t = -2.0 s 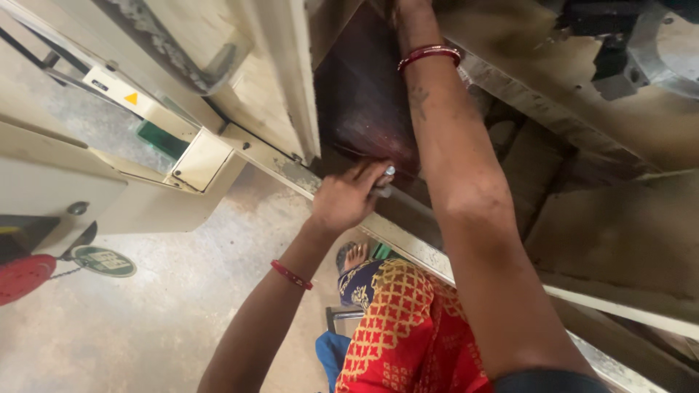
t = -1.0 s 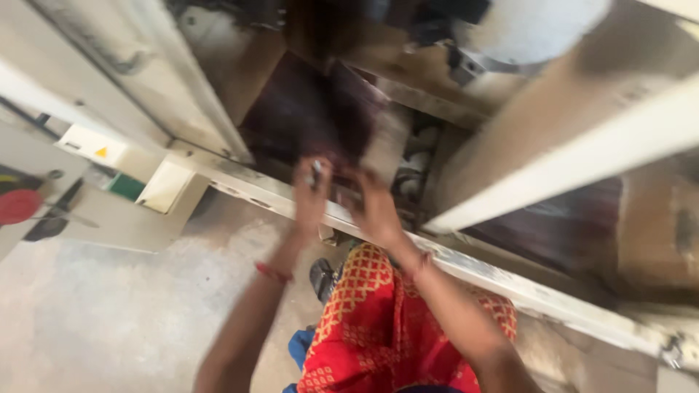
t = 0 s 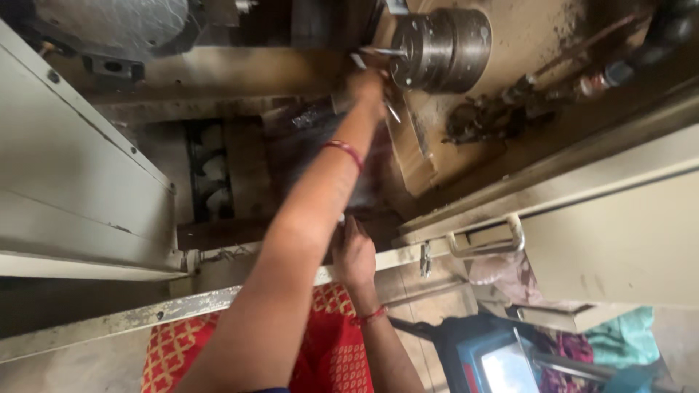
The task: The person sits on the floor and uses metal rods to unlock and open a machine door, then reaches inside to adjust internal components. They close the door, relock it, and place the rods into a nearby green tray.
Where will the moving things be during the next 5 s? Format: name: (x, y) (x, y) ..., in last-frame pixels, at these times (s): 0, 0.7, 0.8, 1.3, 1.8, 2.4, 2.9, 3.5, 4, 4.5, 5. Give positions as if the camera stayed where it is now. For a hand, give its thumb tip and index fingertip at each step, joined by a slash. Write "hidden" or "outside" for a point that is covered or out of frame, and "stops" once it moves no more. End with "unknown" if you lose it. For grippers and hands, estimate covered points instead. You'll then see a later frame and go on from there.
machined steel rod: (377, 90) (235, 277) (244, 284) (250, 284) (255, 279) (257, 276) (261, 274) (255, 271) (254, 274) (253, 266) (257, 261)
machined steel rod: (382, 51) (224, 301) (230, 305) (233, 299) (238, 292) (244, 288) (251, 285) (247, 280) (248, 276) (243, 268) (245, 268)
dark steel rod: (342, 222) (300, 255) (299, 251) hidden hidden hidden hidden (383, 65) (368, 66) stops
left hand: (375, 63)/(380, 66) (242, 280)/(238, 265) (243, 291)/(239, 277) (250, 289)/(244, 279) (254, 283)/(248, 275) (256, 280)/(249, 271) (260, 281)/(254, 269) (255, 279)/(249, 264) (254, 275)/(248, 264) (251, 271)/(247, 258) (255, 268)/(250, 257)
right hand: (339, 226)/(342, 222) (316, 234)/(335, 206) (319, 226)/(339, 191) (431, 90)/(436, 67) (482, 164)/(488, 150) (493, 189)/(501, 179) (438, 132)/(448, 125) (392, 47)/(381, 53) (282, 41)/(279, 49) (267, 47)/(268, 52) (309, 64)/(313, 62)

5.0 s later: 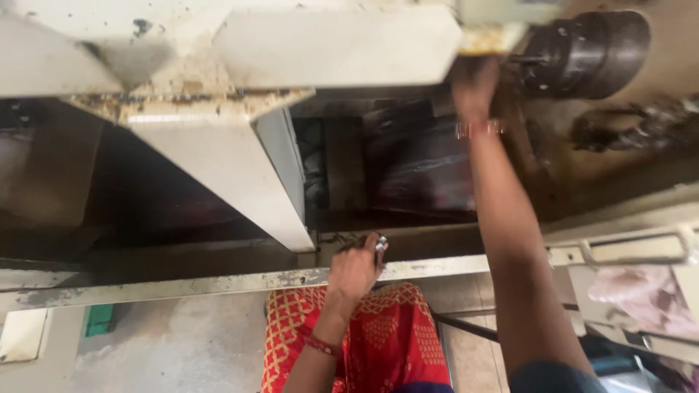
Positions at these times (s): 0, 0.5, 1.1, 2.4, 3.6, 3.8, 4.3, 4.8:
machined steel rod: (380, 242) (387, 246) (283, 291) outside (59, 288) (128, 265) (238, 220) (261, 208)
machined steel rod: (382, 248) (390, 252) (288, 280) outside (70, 286) (136, 265) (242, 221) (265, 209)
cream sliding door with chrome handle and latch: (650, 246) outside (508, 229) (386, 252) (361, 212) (349, 207) (349, 209) (340, 208)
cream sliding door with six windows: hidden hidden outside outside outside outside (18, 219) (30, 203)
left hand: (379, 249)/(372, 237) (390, 253)/(382, 242) (295, 281)/(296, 274) outside (71, 288)/(88, 268) (145, 273)/(149, 247) (247, 234)/(245, 202) (274, 221)/(273, 190)
right hand: (458, 57)/(460, 56) (681, 257)/(697, 249) (420, 248)/(437, 248) (311, 271)/(323, 244) (280, 240)/(290, 219) (274, 234)/(286, 218) (268, 233)/(280, 196) (253, 226)/(252, 193)

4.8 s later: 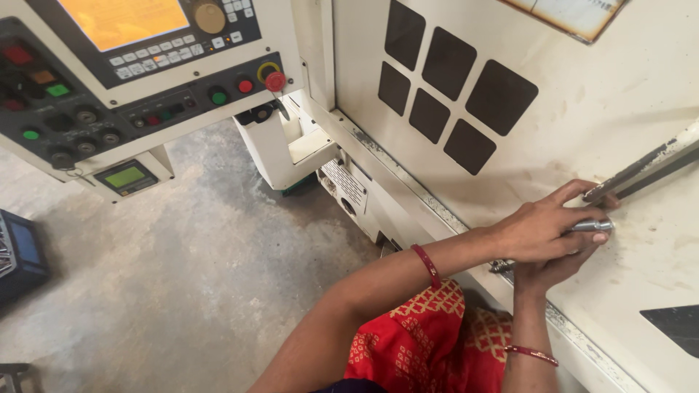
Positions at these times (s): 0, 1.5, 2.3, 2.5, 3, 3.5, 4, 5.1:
machined steel rod: (590, 226) (407, 297) (428, 294) (437, 301) (448, 306) (450, 307) (454, 309) (457, 322)
machined steel rod: (592, 229) (414, 294) (465, 335) (450, 338) (451, 339) (451, 343) (445, 342) (469, 340)
cream sliding door with chrome handle and latch: (650, 284) outside stops
cream sliding door with six windows: (502, 98) (536, 212) stops
left hand: (600, 241)/(608, 226) (416, 263)/(423, 268) (429, 283)/(443, 289) (434, 290)/(453, 296) (442, 298)/(463, 308) (446, 301)/(465, 316) (450, 310)/(465, 324) (458, 328)/(478, 327)
right hand: (568, 228)/(580, 213) (468, 304)/(482, 296) (461, 354)/(467, 341) (451, 355)/(455, 343) (453, 361)/(458, 343) (451, 364)/(456, 346) (449, 368)/(446, 347) (482, 366)/(466, 344)

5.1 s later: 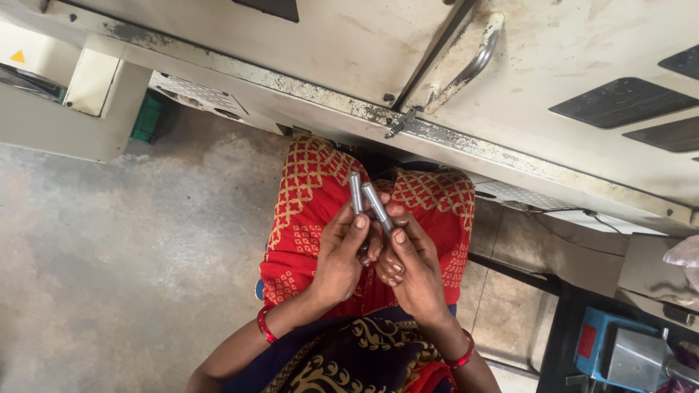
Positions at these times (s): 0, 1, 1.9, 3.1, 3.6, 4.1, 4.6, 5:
machined steel rod: (358, 210) (350, 227) (343, 215) (343, 220) (340, 224) (342, 227) (364, 217) (378, 219)
machined steel rod: (381, 215) (362, 212) (371, 240) (368, 243) (367, 244) (468, 211) (559, 182) (535, 159)
left hand: (360, 216)/(382, 196) (344, 207)/(371, 192) (326, 202)/(367, 211) (329, 220)/(371, 224) (329, 226)/(377, 211) (330, 203)/(358, 192) (359, 193)/(384, 178) (379, 203)/(393, 189)
right hand: (403, 231)/(382, 219) (370, 239)/(371, 224) (386, 260)/(381, 238) (382, 263)/(380, 252) (385, 262)/(378, 260) (443, 246)/(442, 230) (553, 184)/(545, 175) (527, 163)/(524, 157)

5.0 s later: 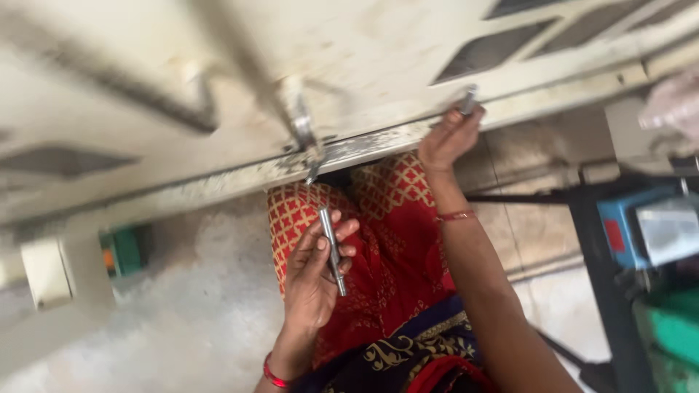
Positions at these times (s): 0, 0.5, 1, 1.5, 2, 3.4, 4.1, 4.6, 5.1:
machined steel rod: (332, 251) (383, 261) (356, 256) (364, 257) (359, 260) (349, 259) (350, 256) (350, 256) (366, 249)
machined steel rod: (467, 104) (456, 101) (662, 231) (687, 259) (682, 257) (696, 245) (695, 243) (693, 243) (637, 242)
left hand: (323, 238)/(335, 212) (382, 250)/(391, 227) (353, 241)/(361, 226) (365, 244)/(373, 228) (359, 248)/(366, 232) (352, 247)/(357, 229) (352, 246)/(358, 229) (354, 244)/(359, 227) (365, 235)/(375, 221)
right hand: (459, 114)/(458, 104) (454, 109)/(466, 95) (649, 226)/(655, 222) (667, 251)/(685, 254) (649, 249)/(667, 252) (654, 235)/(673, 244) (654, 234)/(674, 242) (654, 235)/(675, 245) (624, 238)/(619, 239)

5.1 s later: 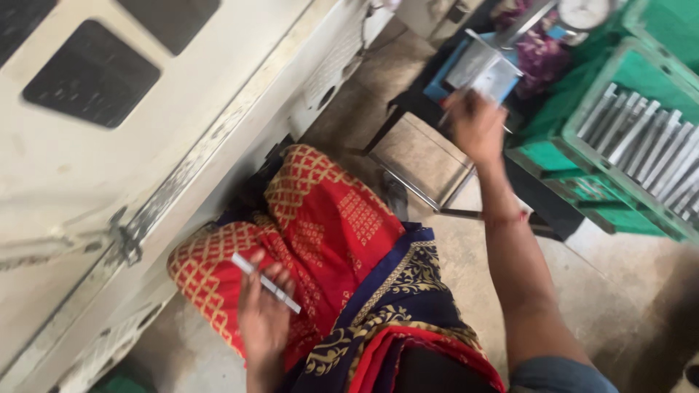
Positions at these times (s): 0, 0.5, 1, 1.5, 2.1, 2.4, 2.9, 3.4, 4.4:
machined steel rod: (265, 283) (294, 263) (486, 87) (489, 85) (497, 78) (502, 71) (504, 65) (507, 64) (440, 152)
machined steel rod: (464, 98) (293, 249) (267, 274) (267, 276) (270, 274) (270, 276) (270, 277) (269, 278) (270, 270)
left hand: (252, 275)/(259, 254) (280, 249)/(292, 229) (247, 259)/(260, 248) (247, 262)/(260, 251) (250, 260)/(263, 249) (251, 261)/(264, 250) (251, 263)/(263, 252) (250, 263)/(263, 253) (251, 256)/(265, 244)
right hand: (453, 103)/(453, 105) (308, 272)/(304, 255) (468, 99)/(474, 89) (467, 100)/(482, 86) (473, 93)/(484, 88) (477, 88)/(488, 81) (477, 83)/(488, 78) (480, 76)/(496, 67) (433, 154)/(429, 154)

